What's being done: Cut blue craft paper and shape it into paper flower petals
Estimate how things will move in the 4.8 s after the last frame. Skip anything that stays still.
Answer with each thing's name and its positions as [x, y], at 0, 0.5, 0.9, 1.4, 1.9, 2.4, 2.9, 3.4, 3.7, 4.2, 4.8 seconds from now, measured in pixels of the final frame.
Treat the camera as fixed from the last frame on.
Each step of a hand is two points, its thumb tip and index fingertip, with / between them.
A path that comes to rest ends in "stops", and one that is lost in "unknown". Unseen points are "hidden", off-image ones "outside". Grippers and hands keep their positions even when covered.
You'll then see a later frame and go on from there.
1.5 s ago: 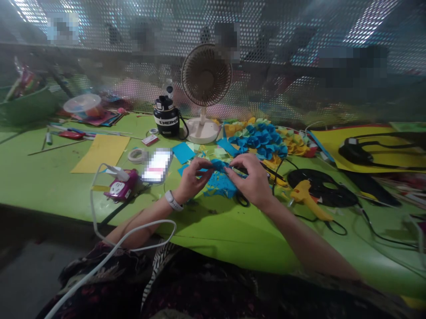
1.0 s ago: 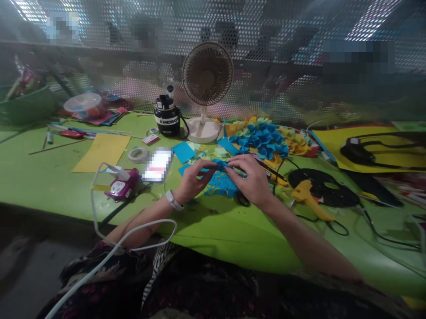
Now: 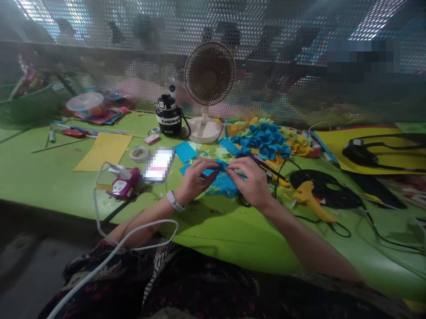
blue paper flower: [222, 166] [222, 165] [222, 167] [221, 167] [221, 167] [221, 167] [222, 168] [221, 164] [220, 160] [220, 156] [231, 148]
left hand: [218, 173]/[219, 169] [218, 173]/[218, 166] [217, 172]/[219, 169] [217, 173]/[220, 167] [217, 174]/[220, 168] [216, 172]/[219, 169] [216, 172]/[218, 169] [216, 172]/[217, 166] [214, 170]/[214, 165] [211, 168]/[213, 162] [211, 167]/[211, 154]
right hand: [227, 169]/[227, 170] [228, 168]/[226, 170] [226, 170]/[224, 171] [226, 170]/[225, 171] [226, 170]/[225, 172] [225, 171]/[224, 172] [227, 171]/[224, 172] [227, 171]/[226, 170] [230, 166]/[228, 166] [232, 163]/[229, 163] [242, 154]/[239, 154]

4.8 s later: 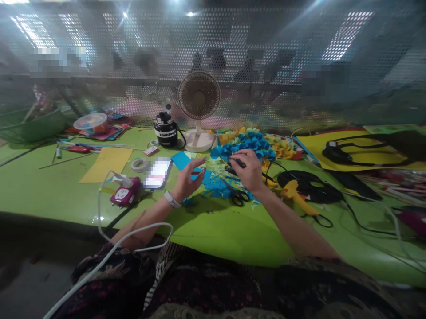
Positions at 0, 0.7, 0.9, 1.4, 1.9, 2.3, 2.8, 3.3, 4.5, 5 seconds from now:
blue paper flower: [222, 154] [252, 148] hidden hidden hidden hidden hidden hidden hidden hidden
left hand: [205, 172]/[204, 161] [203, 171]/[204, 162] [202, 171]/[205, 164] [189, 154]/[192, 169] [178, 148]/[185, 162] [195, 153]/[195, 168] [205, 166]/[203, 176] [204, 166]/[201, 168] [211, 174]/[210, 167] [211, 174]/[211, 167]
right hand: [231, 159]/[229, 159] [248, 149]/[251, 146] [255, 146]/[258, 142] [210, 179]/[210, 174] [205, 179]/[205, 182] [211, 175]/[217, 178] [208, 184]/[211, 186] [215, 177]/[209, 175] [217, 169]/[222, 172] [217, 170]/[222, 173]

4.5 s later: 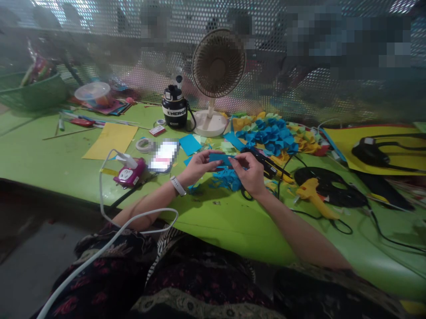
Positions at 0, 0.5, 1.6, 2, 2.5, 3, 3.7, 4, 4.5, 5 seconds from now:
blue paper piece: [220, 160] [220, 160] [221, 161] [223, 161] [220, 162] [227, 159] [229, 160] [226, 159] [222, 155] [219, 166]
left hand: [222, 163]/[222, 154] [222, 162]/[222, 154] [222, 164]/[220, 153] [221, 164]/[220, 153] [221, 168]/[219, 155] [214, 158]/[213, 147] [215, 152]/[212, 146] [213, 147]/[210, 148] [218, 155]/[213, 148] [217, 166]/[217, 157]
right hand: [230, 158]/[234, 162] [229, 159]/[235, 162] [227, 159]/[234, 170] [222, 169]/[225, 171] [222, 171]/[229, 175] [230, 165]/[236, 170] [226, 164]/[232, 169] [223, 165]/[228, 170] stops

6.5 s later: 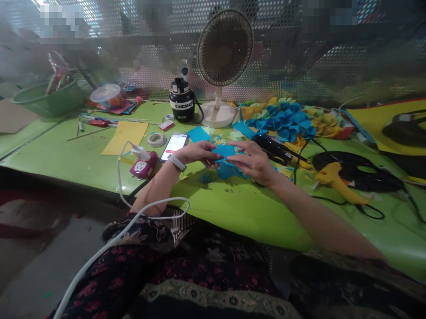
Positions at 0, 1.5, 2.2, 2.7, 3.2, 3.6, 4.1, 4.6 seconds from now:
blue paper piece: [225, 152] [232, 161] [231, 164] [230, 166] [232, 164] [234, 166] [228, 165] [234, 161]
left hand: [224, 159]/[220, 160] [235, 167]/[234, 165] [235, 169]/[232, 169] [235, 171]/[231, 171] [235, 171]/[227, 173] [234, 176]/[226, 175] [228, 161]/[226, 161] [234, 163]/[227, 167]
right hand: [231, 161]/[225, 161] [236, 161]/[239, 165] [236, 163]/[242, 164] [233, 166]/[244, 173] [232, 169]/[240, 174] [234, 176]/[243, 178] [239, 163]/[245, 169] [234, 170]/[240, 174]

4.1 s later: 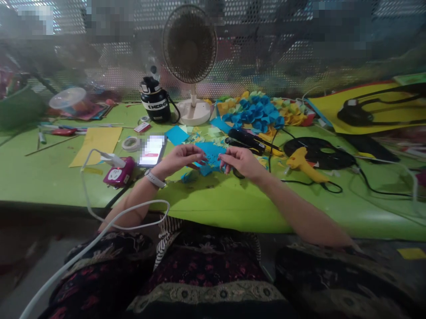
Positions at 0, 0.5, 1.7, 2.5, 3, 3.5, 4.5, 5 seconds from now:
blue paper piece: [206, 162] [211, 157] [208, 158] [212, 162] [212, 158] [215, 160] [216, 162] [213, 167]
small blue paper rectangle: [216, 160] [219, 165] [215, 185] stops
left hand: [205, 158]/[205, 158] [210, 159]/[205, 164] [204, 156]/[198, 154] [209, 159]/[202, 160] [212, 165]/[209, 165] [214, 165]/[214, 168] [214, 165]/[212, 171] [218, 173]/[213, 177]
right hand: [216, 158]/[222, 164] [211, 166]/[219, 169] [213, 168]/[218, 162] [219, 166]/[211, 153] [215, 164]/[217, 164] [214, 161]/[221, 161] [216, 157]/[226, 168] [213, 164]/[228, 172]

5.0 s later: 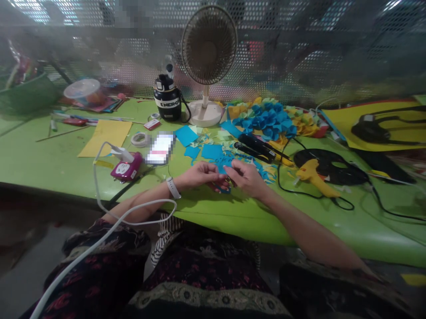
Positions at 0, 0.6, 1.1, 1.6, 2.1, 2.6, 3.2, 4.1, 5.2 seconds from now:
blue paper piece: [222, 171] [222, 170] [221, 169] [223, 174] [215, 158] [214, 154] [212, 149] stops
black scissors: hidden hidden hidden hidden [246, 176] [249, 173] [251, 155] [235, 171] [235, 170]
left hand: [227, 177]/[221, 181] [226, 175]/[219, 179] [224, 174]/[216, 178] [223, 169]/[218, 173] [216, 155]/[208, 157] [216, 154]/[210, 158] [215, 151]/[207, 154] stops
right hand: [223, 167]/[237, 177] [221, 169]/[235, 177] [222, 167]/[231, 177] [223, 168]/[232, 177] [251, 173]/[255, 173] [253, 178]/[257, 176] [241, 161]/[252, 159] [222, 175]/[232, 172] [222, 173]/[234, 172]

